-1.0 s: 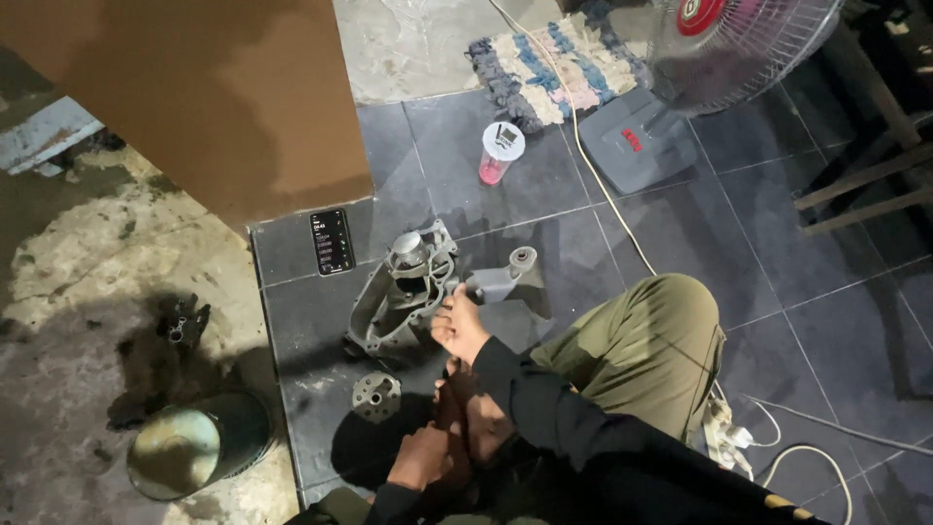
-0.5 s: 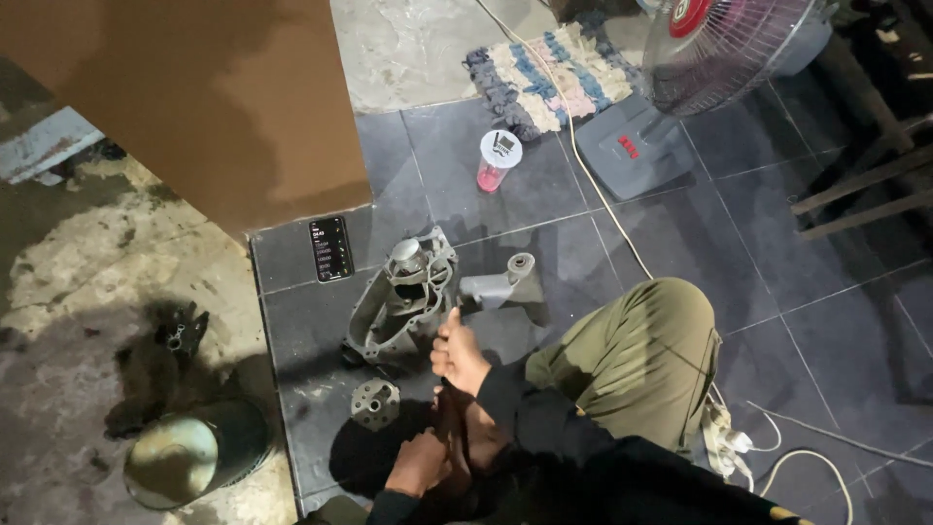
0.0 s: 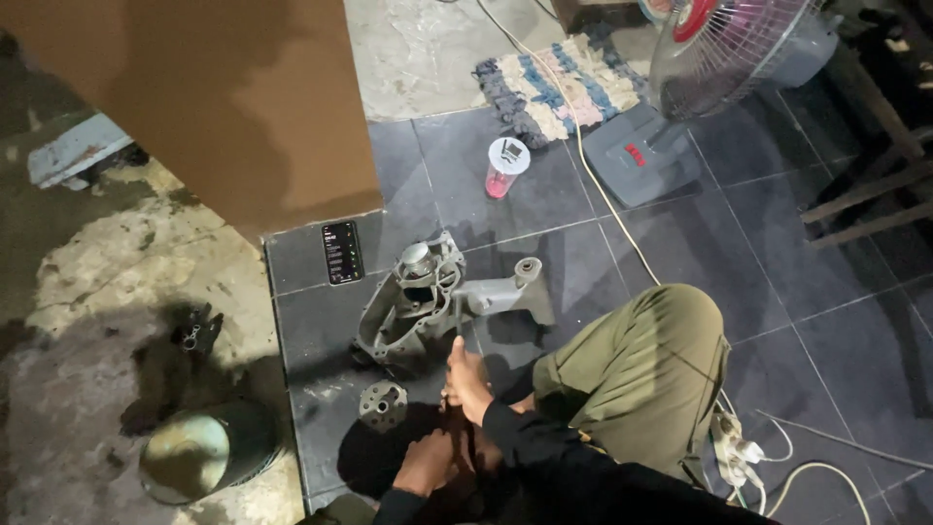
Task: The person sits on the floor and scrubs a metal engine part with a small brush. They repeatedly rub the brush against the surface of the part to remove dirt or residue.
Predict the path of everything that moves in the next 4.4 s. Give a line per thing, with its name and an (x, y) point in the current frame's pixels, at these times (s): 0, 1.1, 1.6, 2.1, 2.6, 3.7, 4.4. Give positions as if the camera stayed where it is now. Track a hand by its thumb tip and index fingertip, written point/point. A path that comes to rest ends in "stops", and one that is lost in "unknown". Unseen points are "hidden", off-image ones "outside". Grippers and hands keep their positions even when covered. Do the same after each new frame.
small scrubbing brush: (458, 332) (455, 333) (456, 319) (457, 313) (463, 326) stops
left hand: (454, 467)/(450, 453) (455, 465)/(448, 452) (457, 468)/(448, 458) (458, 458)/(450, 450) (462, 445)/(456, 442) (456, 455)/(447, 446) (468, 446)/(460, 422)
right hand: (455, 338)/(461, 370) (457, 338)/(453, 369) (455, 323)/(455, 357) (456, 319)/(459, 349) (464, 333)/(463, 368) stops

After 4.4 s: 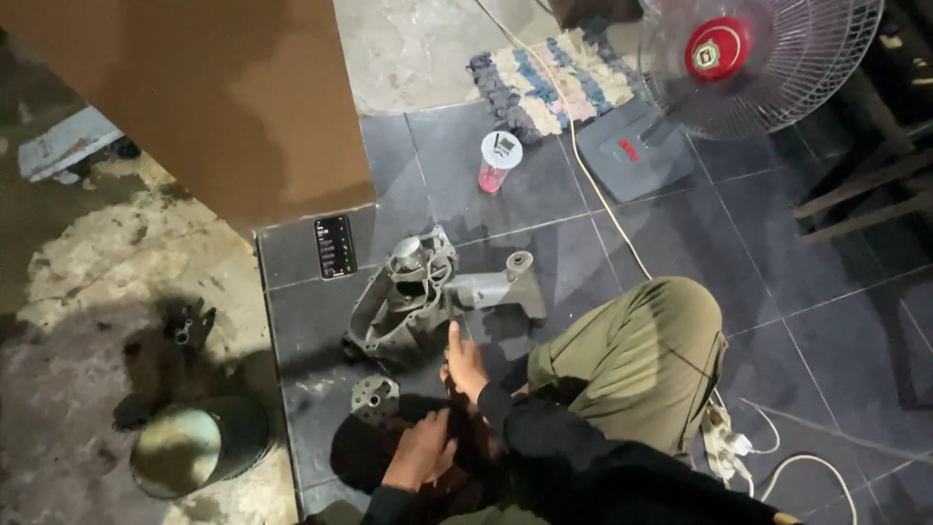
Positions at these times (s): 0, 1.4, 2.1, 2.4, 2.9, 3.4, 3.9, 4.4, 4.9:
small scrubbing brush: (453, 318) (450, 304) (446, 305) (452, 308) (452, 298) (448, 312) (448, 298) (446, 312) (449, 296)
left hand: (456, 440)/(449, 417) (441, 454)/(434, 434) (448, 464)/(446, 445) (438, 437)/(438, 423) (453, 443)/(443, 436) (451, 444)/(444, 434) (447, 445)/(443, 430) (440, 447)/(439, 439) (449, 440)/(444, 423)
right hand: (452, 322)/(457, 359) (454, 306)/(444, 328) (445, 307)/(440, 330) (453, 308)/(447, 333) (453, 299)/(448, 323) (450, 313)/(444, 340) (449, 299)/(445, 324) (446, 315)/(443, 341) (450, 298)/(445, 323)

